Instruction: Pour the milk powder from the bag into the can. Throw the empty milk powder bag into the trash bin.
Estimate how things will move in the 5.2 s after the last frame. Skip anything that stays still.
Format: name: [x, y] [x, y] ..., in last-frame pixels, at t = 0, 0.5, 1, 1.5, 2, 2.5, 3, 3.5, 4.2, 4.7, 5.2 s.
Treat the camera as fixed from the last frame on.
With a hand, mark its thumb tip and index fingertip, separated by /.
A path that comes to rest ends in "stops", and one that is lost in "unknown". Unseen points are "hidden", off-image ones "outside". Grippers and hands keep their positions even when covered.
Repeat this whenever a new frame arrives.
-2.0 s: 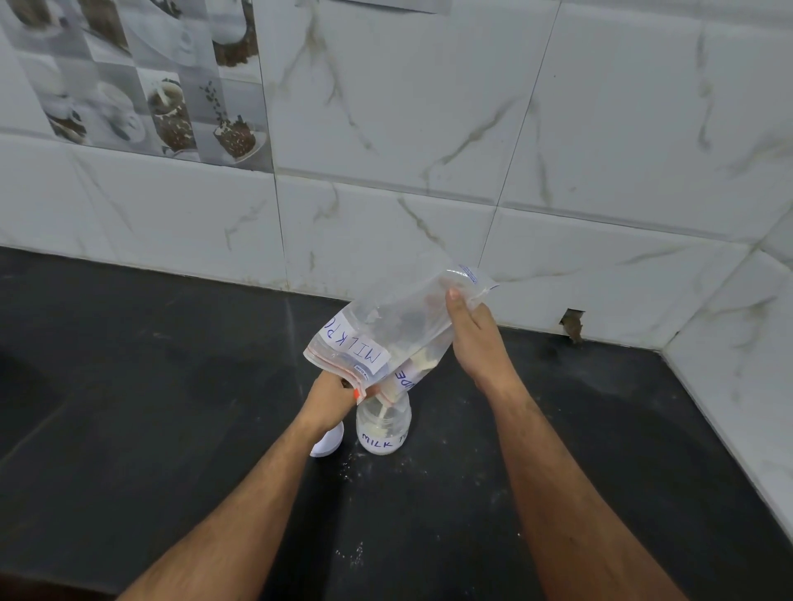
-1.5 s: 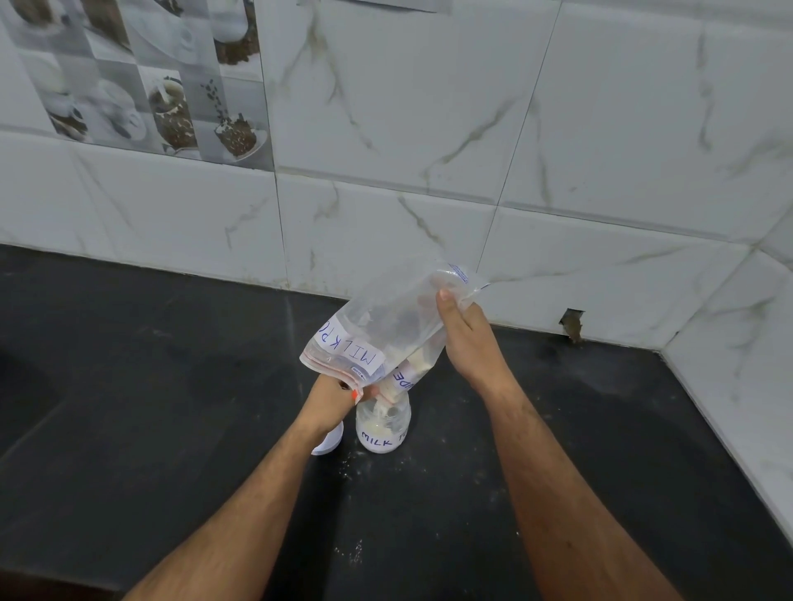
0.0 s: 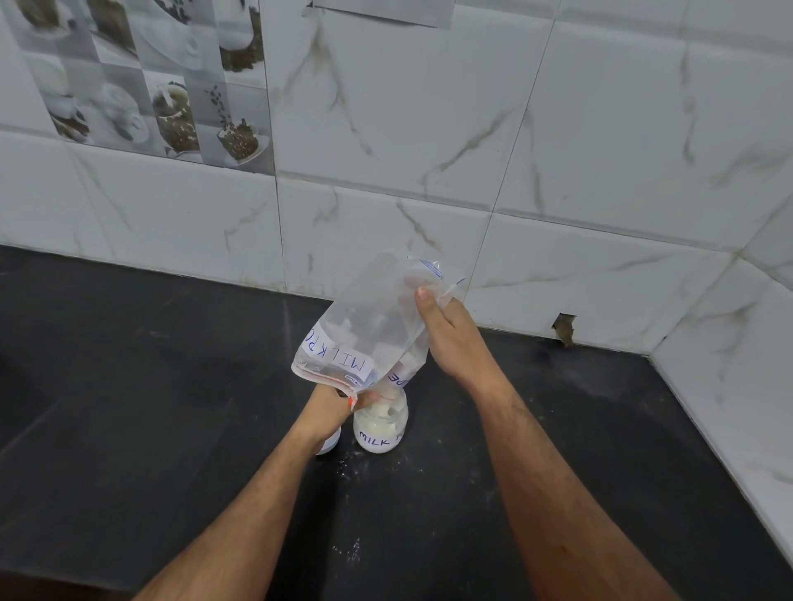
clear zip bag labelled milk powder: [375, 325] [371, 324] [376, 322] [378, 321] [383, 327] [412, 327] [464, 342] [488, 357] [494, 352] [515, 353] [515, 379]
left hand: [382, 396]/[380, 366] [385, 397]/[378, 369] [385, 394]/[379, 367] [393, 392]/[376, 356] [374, 392]/[369, 373] [380, 403]/[377, 366] [395, 330]/[404, 330] [460, 330]/[462, 334] [446, 314]/[449, 320] [459, 278]/[454, 299] [464, 314]/[463, 335]
right hand: [420, 285]/[393, 294] [413, 287]/[387, 303] [420, 278]/[394, 279] [435, 276]/[409, 277] [444, 283]/[419, 304] [481, 297]/[457, 298] [526, 342]/[503, 338] [548, 358]/[559, 380] [539, 330]/[538, 328] [574, 296]/[577, 300] [590, 309]/[590, 326]

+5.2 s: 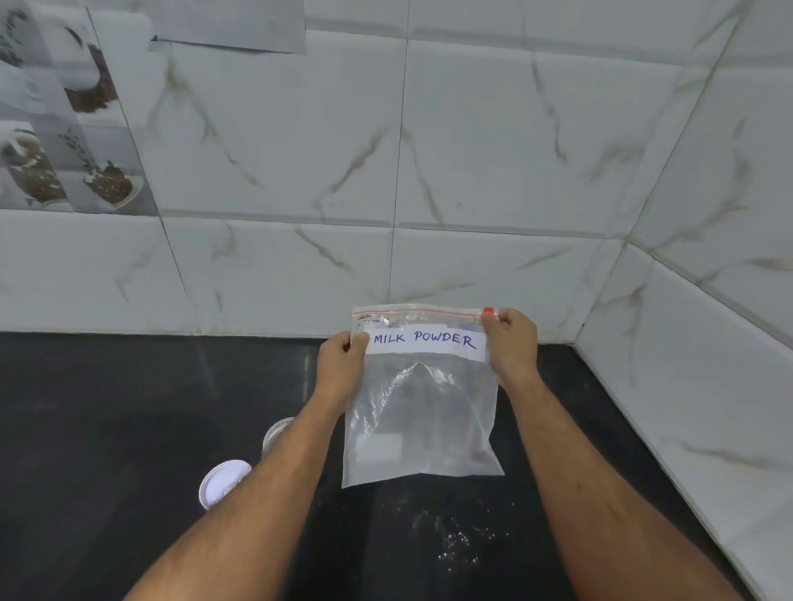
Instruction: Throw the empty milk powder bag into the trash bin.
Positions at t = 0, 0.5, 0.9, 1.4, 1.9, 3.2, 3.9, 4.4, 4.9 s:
clear zip bag labelled milk powder: [421, 397] [420, 408] [439, 404] [437, 410] [433, 450] [502, 504] outside outside outside
left hand: [364, 336]/[367, 358] [367, 340]/[381, 355] [380, 384]/[383, 413] [375, 379]/[386, 399] [392, 431]/[392, 426] [442, 491]/[458, 467] outside outside outside
right hand: [486, 314]/[487, 331] [479, 350]/[464, 370] [497, 346]/[477, 355] [489, 346]/[470, 367] [482, 424]/[477, 414] [621, 464]/[572, 469] outside outside outside

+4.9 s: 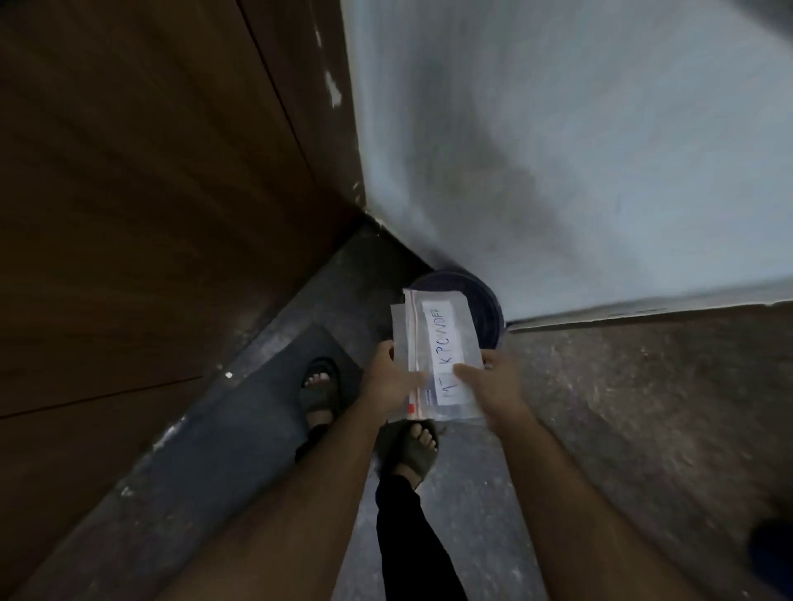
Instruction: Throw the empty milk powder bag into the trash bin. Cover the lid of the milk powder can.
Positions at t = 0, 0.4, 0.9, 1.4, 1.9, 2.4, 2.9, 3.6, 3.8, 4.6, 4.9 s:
clear zip bag labelled milk powder: [437, 354] [448, 348] [440, 337] [440, 337] [440, 337] hidden hidden hidden hidden hidden hidden
left hand: [431, 378]/[402, 345] [437, 361]/[428, 343] [430, 358]/[426, 345] [385, 323]/[358, 260] unknown
right hand: [455, 368]/[461, 360] [460, 355]/[465, 351] [459, 354]/[471, 340] [440, 298]/[456, 269] unknown

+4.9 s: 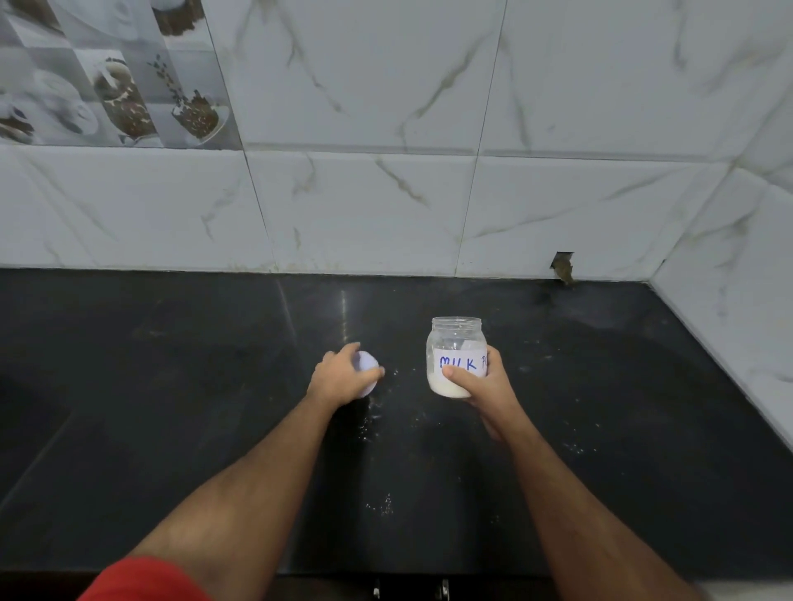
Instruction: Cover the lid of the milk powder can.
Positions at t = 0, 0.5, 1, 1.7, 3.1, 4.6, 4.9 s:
clear jar labelled milk powder: [456, 357] [464, 351] [462, 341] [466, 332] [473, 336] [474, 365] [493, 355]
round white jar lid: [363, 373] [435, 287] [458, 291] [462, 295] [471, 295] [477, 328] [499, 322]
left hand: [383, 369]/[357, 347] [439, 259]/[423, 281] [468, 283]/[470, 297] [476, 273]/[475, 304] [487, 289]/[458, 280] [453, 340]/[460, 343] [480, 336]/[478, 326]
right hand: [443, 375]/[464, 346] [454, 364]/[461, 339] [449, 351]/[459, 338] [432, 358]/[485, 314] [447, 353]/[487, 317] [462, 383]/[488, 353] [493, 376]/[501, 346]

